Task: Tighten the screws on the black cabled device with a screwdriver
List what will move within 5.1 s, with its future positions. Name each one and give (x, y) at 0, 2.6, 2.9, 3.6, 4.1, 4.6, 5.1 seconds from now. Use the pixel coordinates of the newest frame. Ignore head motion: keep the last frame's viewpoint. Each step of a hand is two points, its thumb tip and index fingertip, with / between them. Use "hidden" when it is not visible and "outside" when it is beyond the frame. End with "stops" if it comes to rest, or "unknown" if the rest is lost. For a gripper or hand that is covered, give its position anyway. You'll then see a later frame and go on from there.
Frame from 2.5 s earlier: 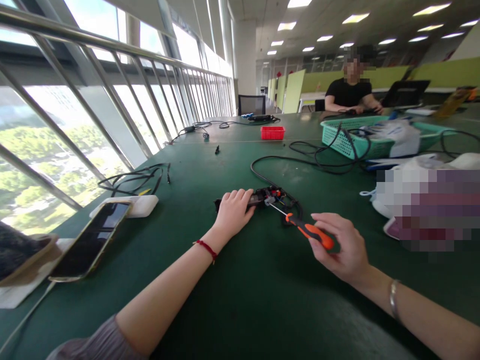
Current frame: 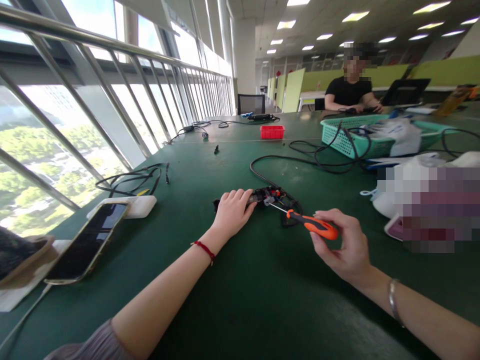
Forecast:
orange and black screwdriver: (304, 220) (298, 212) (303, 205) (310, 217) (308, 226) (310, 223) (308, 221)
right hand: (314, 232)/(316, 217) (307, 224)/(307, 213) (312, 218)/(316, 199) (316, 223)/(320, 218) (310, 230)/(312, 220) (315, 228)/(312, 217) (318, 232)/(316, 217)

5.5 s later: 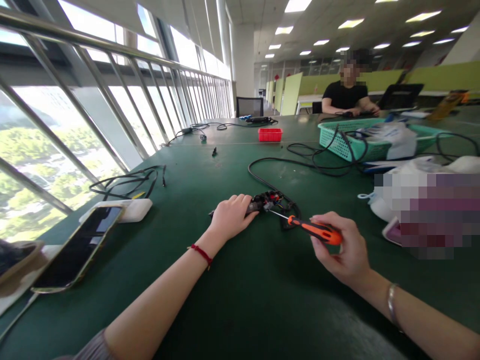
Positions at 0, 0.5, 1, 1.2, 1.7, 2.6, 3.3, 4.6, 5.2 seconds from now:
orange and black screwdriver: (306, 226) (286, 251) (285, 256) (285, 255) (293, 243) (309, 210) (307, 210) (303, 215) (302, 215)
black cabled device: (254, 205) (245, 205) (157, 201) (139, 199) (147, 193) (273, 200) (272, 201) (263, 202) (263, 202)
left hand: (255, 212)/(249, 204) (249, 210)/(241, 206) (170, 204)/(156, 206) (152, 200)/(139, 196) (147, 193)/(143, 186) (189, 193)/(198, 182) (181, 201)/(193, 195) (269, 230)/(273, 227) (275, 238)/(279, 233)
right hand: (314, 236)/(312, 223) (288, 267)/(280, 258) (289, 271)/(280, 265) (289, 268)/(280, 264) (293, 249)/(287, 249) (304, 219)/(301, 209) (304, 221)/(300, 209) (300, 223)/(296, 211) (300, 225)/(295, 212)

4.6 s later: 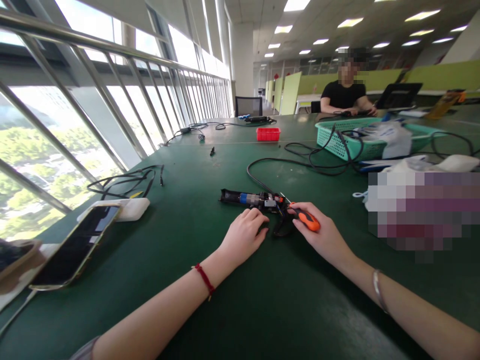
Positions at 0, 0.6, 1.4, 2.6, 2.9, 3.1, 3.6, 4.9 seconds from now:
orange and black screwdriver: (297, 213) (297, 213) (297, 213) (298, 213) (297, 218) (297, 221) (296, 220) (309, 226)
left hand: (265, 228)/(268, 225) (270, 236)/(274, 231) (265, 200)/(268, 200) (258, 219)/(269, 212) (260, 231)/(264, 232) (261, 210)/(265, 209) (266, 209)/(269, 207) (257, 214)/(250, 198)
right hand: (294, 221)/(290, 209) (295, 223)/(290, 210) (295, 223)/(289, 210) (294, 221)/(290, 209) (292, 224)/(289, 214) (289, 227)/(286, 217) (290, 227)/(286, 217) (306, 228)/(310, 224)

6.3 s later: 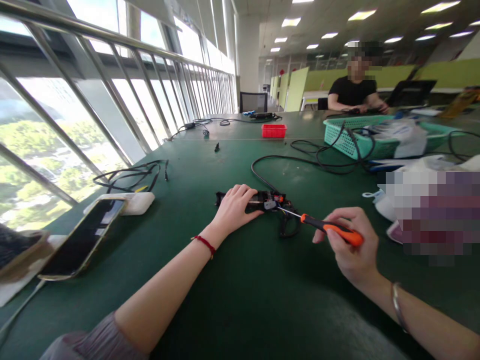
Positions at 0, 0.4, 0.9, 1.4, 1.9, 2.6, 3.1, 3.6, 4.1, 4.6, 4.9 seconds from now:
orange and black screwdriver: (323, 226) (317, 217) (318, 216) (318, 219) (319, 217) (316, 215) (317, 213) (316, 222) (316, 223) (315, 223) (314, 218)
right hand: (324, 230)/(330, 224) (341, 213)/(321, 213) (329, 216)/(328, 211) (328, 219)/(328, 212) (327, 219)/(330, 210) (324, 223)/(336, 208) (326, 223)/(337, 208) (321, 224)/(325, 217) (320, 224)/(322, 220) (319, 225)/(321, 221) (319, 228)/(326, 216)

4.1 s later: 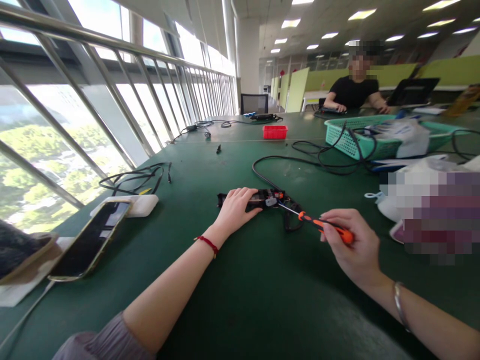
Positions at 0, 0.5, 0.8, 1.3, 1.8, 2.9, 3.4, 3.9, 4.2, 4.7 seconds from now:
orange and black screwdriver: (318, 224) (317, 224) (316, 219) (317, 222) (318, 223) (384, 205) (327, 228) (320, 227) (318, 225) (313, 230)
right hand: (322, 225)/(324, 221) (321, 226)/(323, 222) (321, 229)/(328, 217) (321, 227)/(326, 217) (320, 225)/(316, 220) (402, 204)/(382, 205) (334, 232)/(322, 227) (324, 232)/(314, 225) (323, 230)/(314, 223) (330, 230)/(320, 223)

